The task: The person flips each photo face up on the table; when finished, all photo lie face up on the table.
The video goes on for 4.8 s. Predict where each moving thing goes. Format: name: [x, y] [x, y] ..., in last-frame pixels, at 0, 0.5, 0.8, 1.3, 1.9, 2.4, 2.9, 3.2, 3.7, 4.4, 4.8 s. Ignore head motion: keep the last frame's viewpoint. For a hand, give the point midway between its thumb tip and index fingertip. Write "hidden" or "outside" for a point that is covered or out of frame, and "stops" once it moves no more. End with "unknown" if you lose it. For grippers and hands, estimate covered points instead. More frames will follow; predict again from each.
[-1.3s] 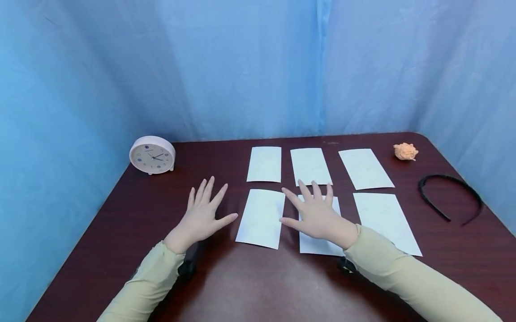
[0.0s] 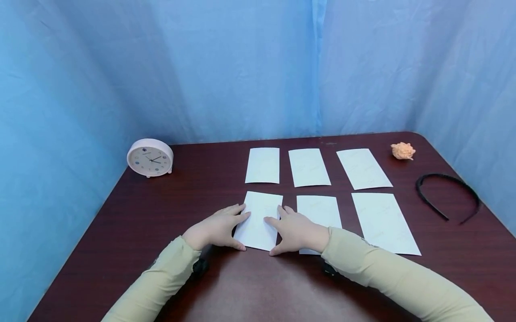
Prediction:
steak dish photo: [259, 219] [260, 216] [260, 212] [259, 218] [260, 219] [261, 213] [259, 208] [259, 203] [267, 183] [267, 171] [266, 173]
left hand: [253, 229] [251, 226] [252, 225] [251, 231] [252, 231] [250, 228] [245, 203] [242, 187] [245, 188] [249, 183] [249, 182]
right hand: [272, 234] [273, 234] [273, 223] [275, 224] [272, 240] [273, 237] [281, 214] [281, 199] [289, 183] [290, 174] [288, 175]

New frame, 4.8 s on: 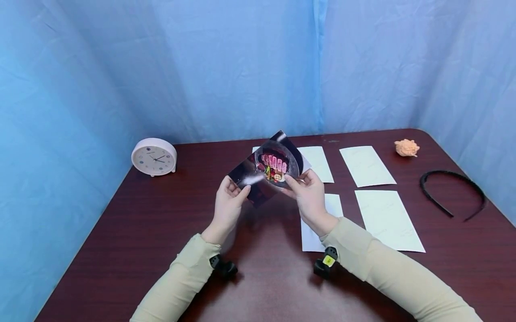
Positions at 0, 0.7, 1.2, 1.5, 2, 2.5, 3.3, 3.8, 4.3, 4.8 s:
steak dish photo: [268, 171] [267, 181] [263, 193] [266, 202] [263, 210] [262, 206] [261, 188] [259, 193] [263, 203] [265, 211]
left hand: [252, 180] [247, 186] [240, 186] [243, 190] [244, 184] [236, 174] [243, 180] [245, 183] [249, 191] [253, 201]
right hand: [291, 172] [314, 159] [297, 171] [290, 180] [284, 202] [282, 206] [281, 195] [282, 192] [284, 197] [285, 204]

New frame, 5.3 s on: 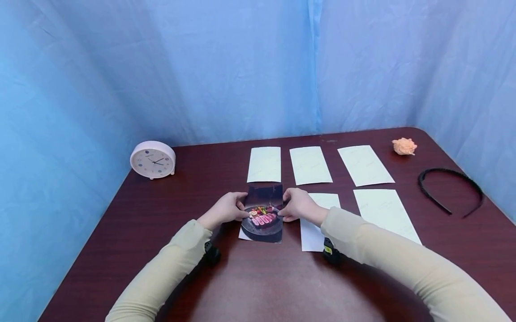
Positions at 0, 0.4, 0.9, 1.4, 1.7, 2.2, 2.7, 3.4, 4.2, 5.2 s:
blue sunset road photo: [322, 222] [322, 222] [322, 222] [322, 222] [322, 222] [322, 222] [322, 222] [319, 225] [317, 225] [315, 214]
left hand: [254, 204] [252, 204] [252, 199] [266, 195] [278, 197] [298, 211] [310, 226] [303, 227] [304, 229] [295, 229]
right hand: [285, 208] [284, 206] [286, 203] [299, 202] [317, 200] [326, 210] [333, 227] [330, 233] [328, 237] [328, 212]

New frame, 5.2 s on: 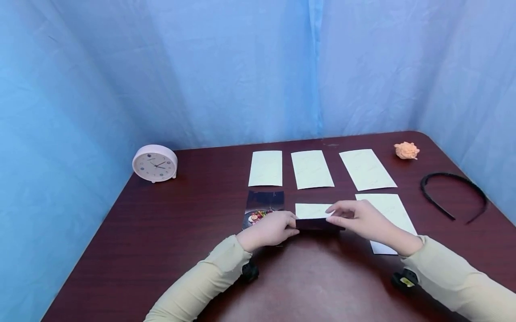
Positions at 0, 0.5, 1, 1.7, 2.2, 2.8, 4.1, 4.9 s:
blue sunset road photo: [317, 218] [316, 203] [314, 195] [319, 172] [311, 166] [313, 175] [304, 224] [305, 209]
left hand: [297, 234] [295, 204] [294, 191] [295, 187] [293, 184] [292, 191] [290, 191] [283, 182]
right hand: [330, 217] [338, 198] [337, 194] [337, 180] [330, 179] [350, 175] [319, 212] [327, 205]

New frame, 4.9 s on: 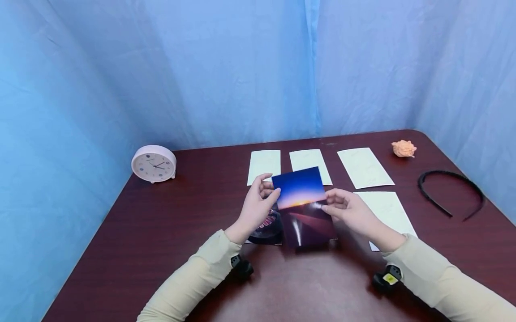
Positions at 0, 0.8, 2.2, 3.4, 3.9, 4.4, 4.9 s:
blue sunset road photo: [304, 208] [309, 193] [318, 214] [318, 214] stops
left hand: [282, 182] [291, 187] [303, 213] [303, 214] [301, 205] [313, 203] [345, 208]
right hand: [325, 204] [331, 191] [337, 212] [337, 211] [342, 202] [370, 198] [402, 203]

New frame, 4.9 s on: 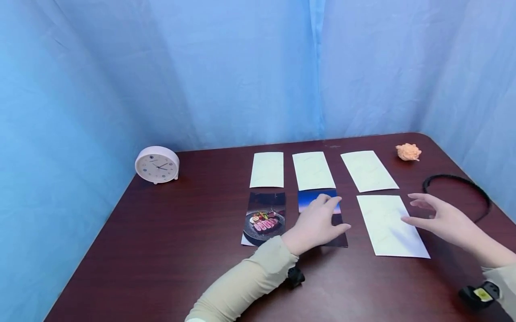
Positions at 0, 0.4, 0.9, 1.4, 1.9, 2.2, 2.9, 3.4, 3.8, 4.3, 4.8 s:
pink sky silhouettes photo: [391, 225] [391, 225] [391, 226] [387, 226] [387, 227] [387, 227] [385, 220] [391, 215] [397, 208] [394, 203] [400, 179]
left hand: [348, 211] [373, 216] [381, 232] [376, 239] [382, 239] [379, 244] [378, 237] [378, 221] [378, 206] [370, 196] [362, 189]
right hand: [406, 207] [408, 219] [405, 223] [401, 227] [403, 236] [402, 238] [404, 238] [414, 213] [419, 209] [418, 199] [422, 185]

